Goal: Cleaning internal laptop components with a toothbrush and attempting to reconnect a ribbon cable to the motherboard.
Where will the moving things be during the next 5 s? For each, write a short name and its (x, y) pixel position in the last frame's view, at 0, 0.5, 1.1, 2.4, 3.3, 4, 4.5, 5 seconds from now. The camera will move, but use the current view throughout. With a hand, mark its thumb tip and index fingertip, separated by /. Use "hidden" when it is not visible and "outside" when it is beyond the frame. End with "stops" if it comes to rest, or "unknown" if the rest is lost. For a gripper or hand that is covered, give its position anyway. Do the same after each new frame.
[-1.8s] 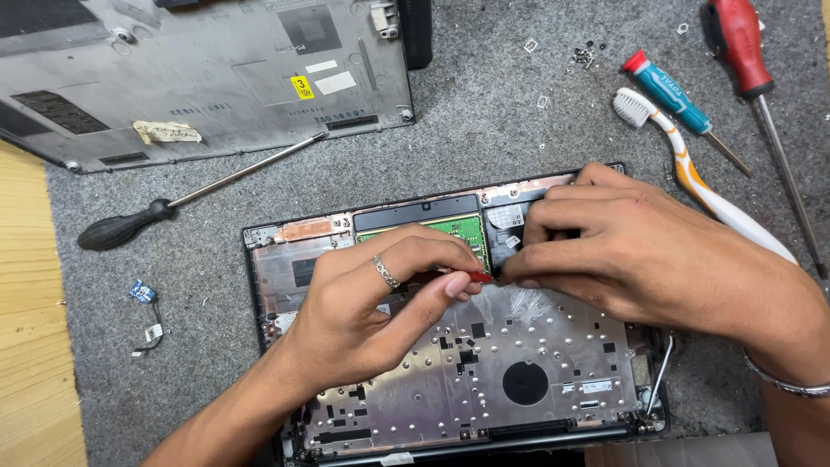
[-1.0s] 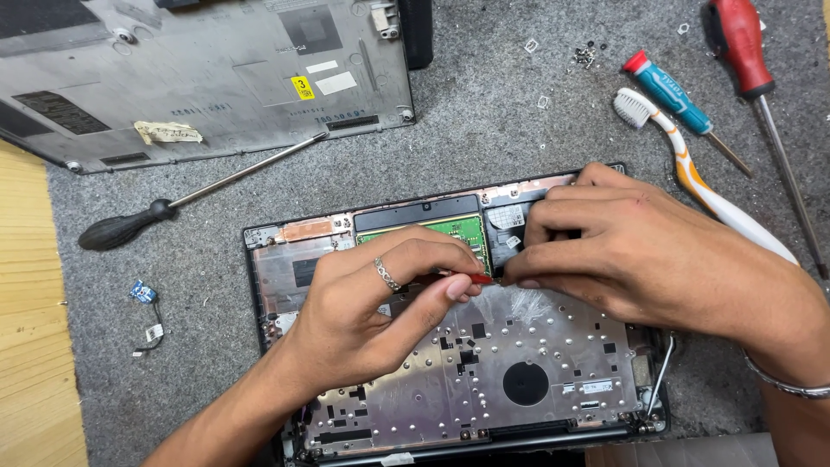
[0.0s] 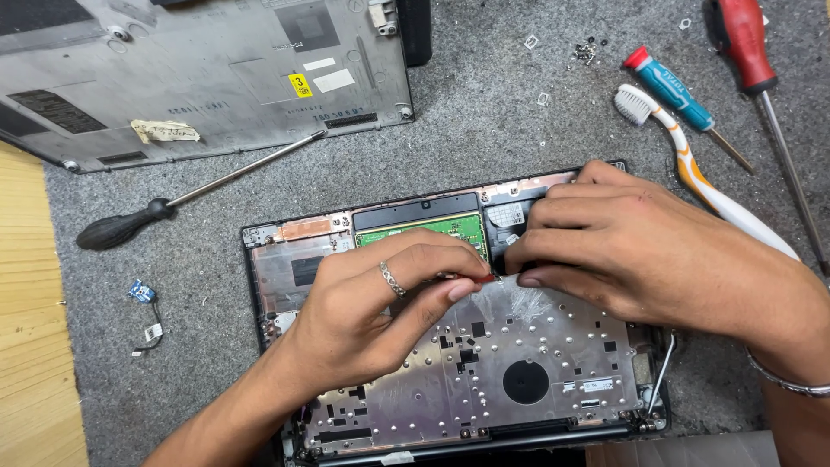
small red precision screwdriver: (472, 278) (529, 286) hidden hidden hidden hidden hidden hidden
left hand: (461, 289)/(480, 272) (508, 290)/(565, 272) (546, 312)/(540, 288) (520, 298)/(548, 309) (534, 322)/(522, 285) (552, 300)/(533, 293) (543, 316)/(525, 282) (516, 279)/(506, 304)
right hand: (525, 286)/(510, 265) (525, 288)/(548, 281) (492, 310)/(538, 281) (524, 289)/(553, 308) (494, 298)/(543, 290) (522, 268)/(564, 291) (530, 274)/(526, 288) (509, 288)/(557, 292)

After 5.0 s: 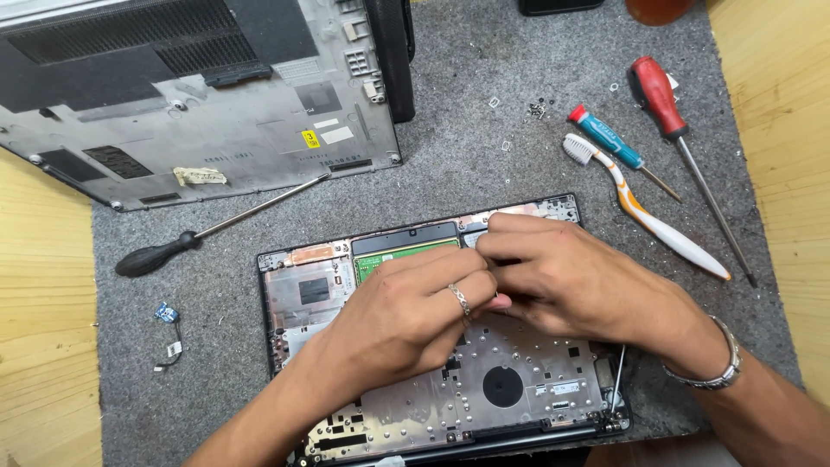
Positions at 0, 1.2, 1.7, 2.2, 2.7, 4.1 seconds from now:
left hand: (477, 285)/(472, 306) (504, 297)/(471, 303) (470, 291)/(479, 296) (503, 302)/(483, 285) (477, 285)/(501, 305) (461, 267)/(454, 261)
right hand: (478, 296)/(519, 301) (486, 301)/(533, 294) (480, 292)/(515, 294) (486, 293)/(530, 291) (492, 301)/(527, 294) (492, 297)/(499, 272)

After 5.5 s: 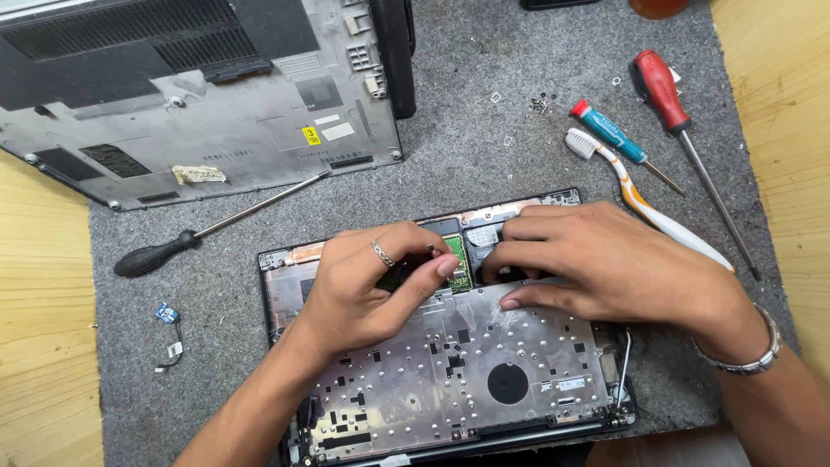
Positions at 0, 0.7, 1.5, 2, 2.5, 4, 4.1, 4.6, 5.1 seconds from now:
small red precision screwdriver: (437, 252) (434, 233) (513, 122) (499, 147) (499, 279) (520, 290) stops
left hand: (448, 262)/(443, 260) (425, 234)/(434, 227) (503, 135)/(517, 120) (483, 138)/(492, 139) (486, 283)/(498, 277) (488, 311)/(504, 298) (489, 309)/(505, 297) (486, 309)/(505, 298) (479, 306)/(504, 305)
right hand: (500, 308)/(495, 274) (540, 216)/(548, 200) (534, 200)/(556, 194) (544, 197)/(547, 189) (547, 212)/(542, 196) (534, 289)/(502, 206) stops

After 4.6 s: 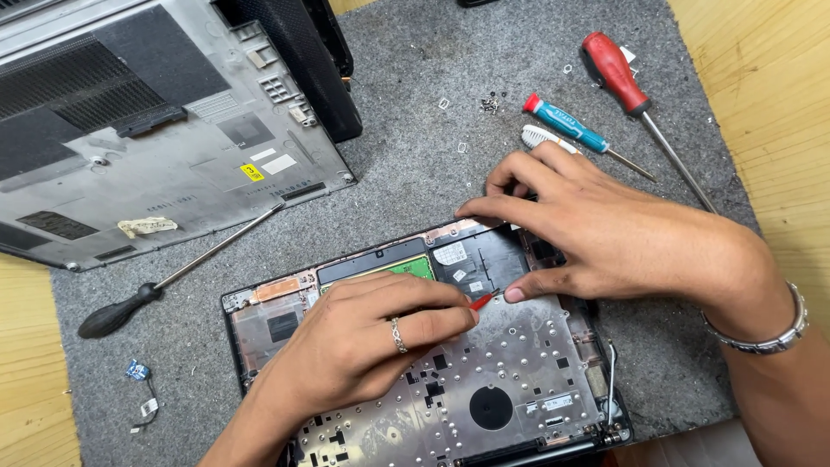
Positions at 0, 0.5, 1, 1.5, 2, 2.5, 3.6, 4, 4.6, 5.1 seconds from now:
small red precision screwdriver: (476, 305) (475, 310) (470, 303) (472, 303) (463, 296) (460, 296) (460, 295) (463, 292) (470, 295) (469, 300)
left hand: (445, 336)/(467, 320) (437, 333)/(467, 327) (445, 332)/(458, 315) (442, 328)/(457, 314) (429, 322)/(445, 309) (429, 321)/(445, 310) (433, 322)/(446, 307) (433, 317)/(445, 302) (445, 319)/(456, 307) (443, 321)/(458, 309)
right hand: (512, 301)/(466, 215) (512, 301)/(461, 215) (510, 295)/(478, 254) (503, 315)/(482, 301) (498, 315)/(483, 302) (498, 306)/(497, 299) (493, 303)/(505, 293) (494, 299)/(501, 296) (493, 298)/(495, 292) (519, 292)/(478, 269)

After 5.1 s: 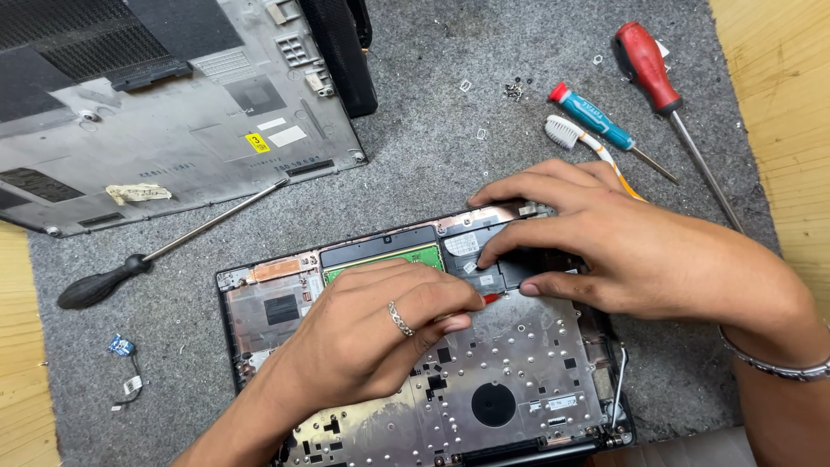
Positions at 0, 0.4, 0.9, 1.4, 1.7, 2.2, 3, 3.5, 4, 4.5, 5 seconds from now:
small red precision screwdriver: (488, 298) (495, 298) (501, 298) (512, 314) (520, 325) (526, 290) (540, 300) (545, 312) (537, 287) (531, 300) hidden
left hand: (459, 318)/(474, 307) (468, 313)/(481, 298) (481, 309)/(493, 306) (501, 310)/(564, 321) (549, 347)/(530, 329) (521, 287)/(562, 275) (533, 301)/(540, 296) (556, 323)/(542, 307) (551, 316)/(534, 291) (522, 303)/(538, 305) (546, 320)/(525, 313)
right hand: (529, 291)/(490, 264) (533, 288)/(497, 266) (536, 290)/(504, 269) (538, 282)/(505, 267) (540, 278)/(501, 263) (526, 314)/(509, 320) (513, 315)/(533, 297) (518, 304)/(543, 300) (522, 289)/(551, 293) (521, 306)/(512, 314) (509, 307)/(525, 303)

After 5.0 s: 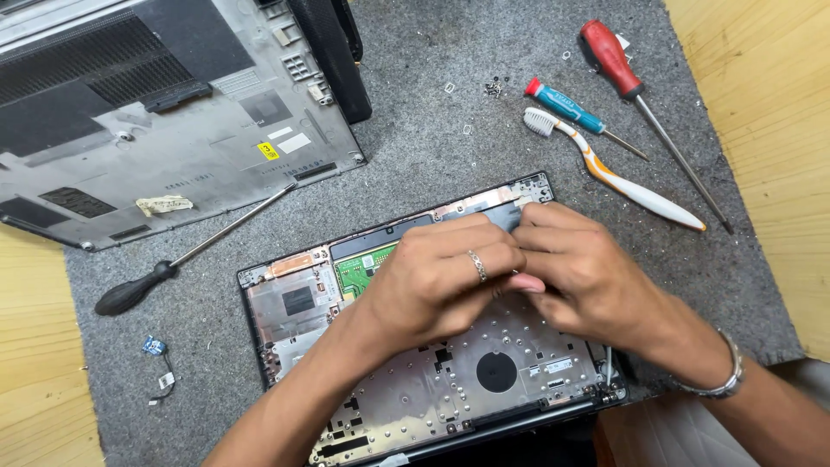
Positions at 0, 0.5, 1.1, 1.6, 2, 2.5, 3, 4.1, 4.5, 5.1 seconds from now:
small red precision screwdriver: hidden hidden (453, 117) (459, 98) (459, 112) (444, 113) (462, 130) (527, 267) (525, 269) (513, 264)
left hand: (533, 279)/(516, 278) (497, 249)/(496, 244) (447, 125)/(462, 107) (452, 105)/(468, 90) (456, 122)/(476, 103) (433, 115)/(449, 101) (451, 135)/(473, 123) (501, 284)/(519, 267) (502, 286)/(518, 268) (529, 272)/(539, 268)
right hand: (504, 278)/(519, 277) (511, 277)/(499, 245) (524, 297)/(514, 274) (553, 283)/(558, 268) (556, 280)/(560, 267) (555, 274)/(560, 262) (559, 278)/(561, 264) (560, 277)/(578, 276) stops

